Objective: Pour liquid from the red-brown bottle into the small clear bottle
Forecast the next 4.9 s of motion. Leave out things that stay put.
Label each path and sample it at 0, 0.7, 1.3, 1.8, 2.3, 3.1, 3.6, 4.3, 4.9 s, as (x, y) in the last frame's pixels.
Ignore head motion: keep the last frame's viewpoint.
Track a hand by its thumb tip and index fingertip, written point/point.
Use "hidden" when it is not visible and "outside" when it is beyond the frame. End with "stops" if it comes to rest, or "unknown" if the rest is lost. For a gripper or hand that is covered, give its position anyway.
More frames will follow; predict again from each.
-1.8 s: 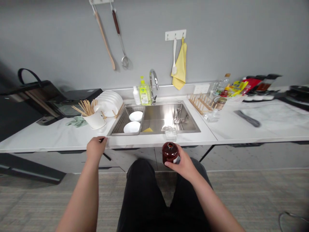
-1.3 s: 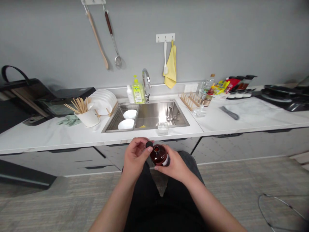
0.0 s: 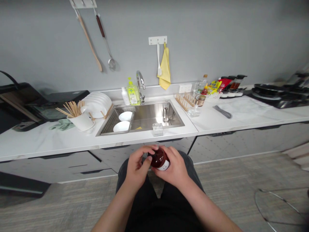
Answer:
red-brown bottle: (160, 159) (158, 162) (157, 163) (168, 154) (204, 120) (209, 116) (208, 115) stops
black bottle cap: (150, 155) (147, 157) (158, 153) (165, 150) (210, 113) (213, 108) (212, 107) stops
left hand: (153, 156)/(155, 155) (156, 153)/(156, 146) (152, 150)/(147, 158) (141, 144)/(141, 146) (130, 126)/(128, 123) (130, 126)/(128, 125) (130, 126)/(127, 126) (121, 125)/(120, 124) (95, 132)/(90, 131)
right hand: (154, 168)/(158, 148) (153, 168)/(154, 152) (154, 171)/(153, 153) (162, 166)/(164, 144) (195, 118)/(205, 115) (200, 115)/(209, 114) unknown

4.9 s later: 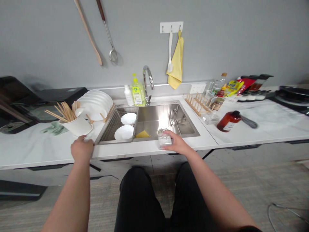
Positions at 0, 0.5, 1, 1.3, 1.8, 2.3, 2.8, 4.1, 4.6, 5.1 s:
white pump cap with tube: (87, 139) (112, 135) (151, 132) (158, 131) (164, 135) stops
left hand: (92, 140)/(87, 138) (112, 137)/(113, 136) (157, 133)/(154, 134) (163, 133)/(160, 135) (163, 138)/(167, 137) (170, 136)/(163, 135) (168, 137)/(168, 132) (169, 139)/(165, 128) (165, 139)/(164, 129) (167, 138)/(164, 130)

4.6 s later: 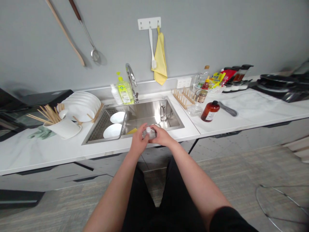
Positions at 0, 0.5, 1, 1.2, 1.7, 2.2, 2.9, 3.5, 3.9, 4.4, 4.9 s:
small clear bottle: (150, 135) (150, 134) (150, 135) (149, 134) (149, 135) (167, 129) (192, 122) (194, 119) stops
white pump cap with tube: (148, 130) (147, 130) (147, 130) (147, 130) (148, 130) (167, 124) (195, 116) (196, 114) (198, 112) stops
left hand: (148, 133)/(147, 124) (151, 132)/(148, 124) (150, 132)/(146, 124) (151, 132)/(147, 126) (137, 130)/(136, 125) (137, 130)/(137, 128) (137, 130)/(136, 127) (137, 130)/(136, 131) stops

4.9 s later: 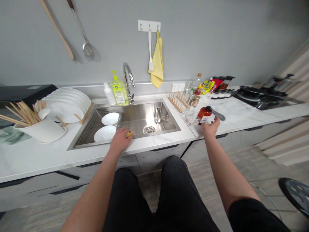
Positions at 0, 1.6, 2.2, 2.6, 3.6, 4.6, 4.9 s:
red-brown bottle: (204, 115) (213, 127) (163, 135) (156, 134) hidden (154, 132) (153, 132)
black bottle cap: (208, 109) (220, 120) (165, 127) (156, 127) (154, 127) (152, 127) (151, 128)
left hand: (133, 133)/(132, 133) (131, 135)/(132, 134) (131, 135)/(131, 135) (140, 125)/(142, 121) (160, 125)/(156, 124) (159, 125)/(156, 120) (156, 125)/(155, 125)
right hand: (202, 123)/(214, 117) (206, 130)/(218, 125) (159, 143)/(163, 129) (152, 144)/(153, 128) unknown

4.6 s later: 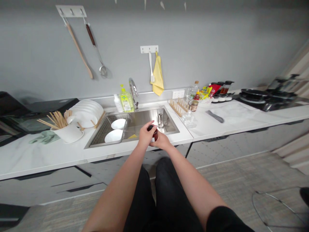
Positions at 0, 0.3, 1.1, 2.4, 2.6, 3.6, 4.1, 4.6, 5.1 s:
black bottle cap: (151, 128) (150, 128) (150, 128) hidden hidden (82, 142) (80, 143) stops
small clear bottle: (190, 122) (190, 122) (190, 122) (190, 122) (190, 122) (190, 122) (191, 119) (188, 134) (150, 171)
white pump cap with tube: (192, 118) (192, 118) (192, 118) (192, 118) (192, 118) (192, 118) (193, 115) (184, 133) (146, 161)
left hand: (156, 126)/(155, 122) (154, 126)/(154, 126) (156, 126)/(151, 127) (84, 141)/(79, 143) (85, 142)/(81, 144) (82, 142)/(81, 146) (81, 141)/(82, 146) unknown
right hand: (149, 144)/(150, 131) (149, 144)/(150, 131) (148, 144)/(150, 131) (149, 143)/(151, 132) (149, 143)/(152, 132) (168, 135)/(172, 127) (184, 123)/(196, 119) (181, 138)/(190, 132) (146, 180)/(149, 158)

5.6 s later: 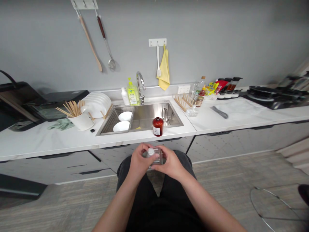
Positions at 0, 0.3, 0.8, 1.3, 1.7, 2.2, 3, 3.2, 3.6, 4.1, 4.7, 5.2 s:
small clear bottle: (155, 159) (156, 158) (156, 158) (156, 158) (156, 159) (157, 158) (157, 160) (157, 159) (158, 159) (157, 158) (156, 155) (151, 146)
white pump cap with tube: (151, 151) (153, 151) (152, 151) (152, 153) (153, 153) (152, 152) (149, 148) (150, 148) (152, 149) (153, 150) (147, 146) (141, 137)
left hand: (158, 156)/(152, 151) (156, 155)/(156, 150) (158, 155)/(150, 138) (158, 158)/(152, 141) (159, 160)/(153, 142) (156, 158)/(152, 143) (152, 151)/(150, 144) (151, 150)/(150, 142) (153, 151)/(151, 144) (154, 152)/(154, 145) (150, 147)/(145, 144) (143, 140)/(140, 136)
right hand: (150, 168)/(153, 149) (151, 169)/(153, 150) (152, 169)/(154, 150) (152, 170)/(154, 151) (152, 170)/(154, 151) (152, 171)/(153, 151) (152, 169)/(155, 152) (152, 169)/(155, 152) (153, 167)/(155, 151) (152, 167)/(155, 151) (151, 163)/(154, 147) (148, 153)/(152, 140)

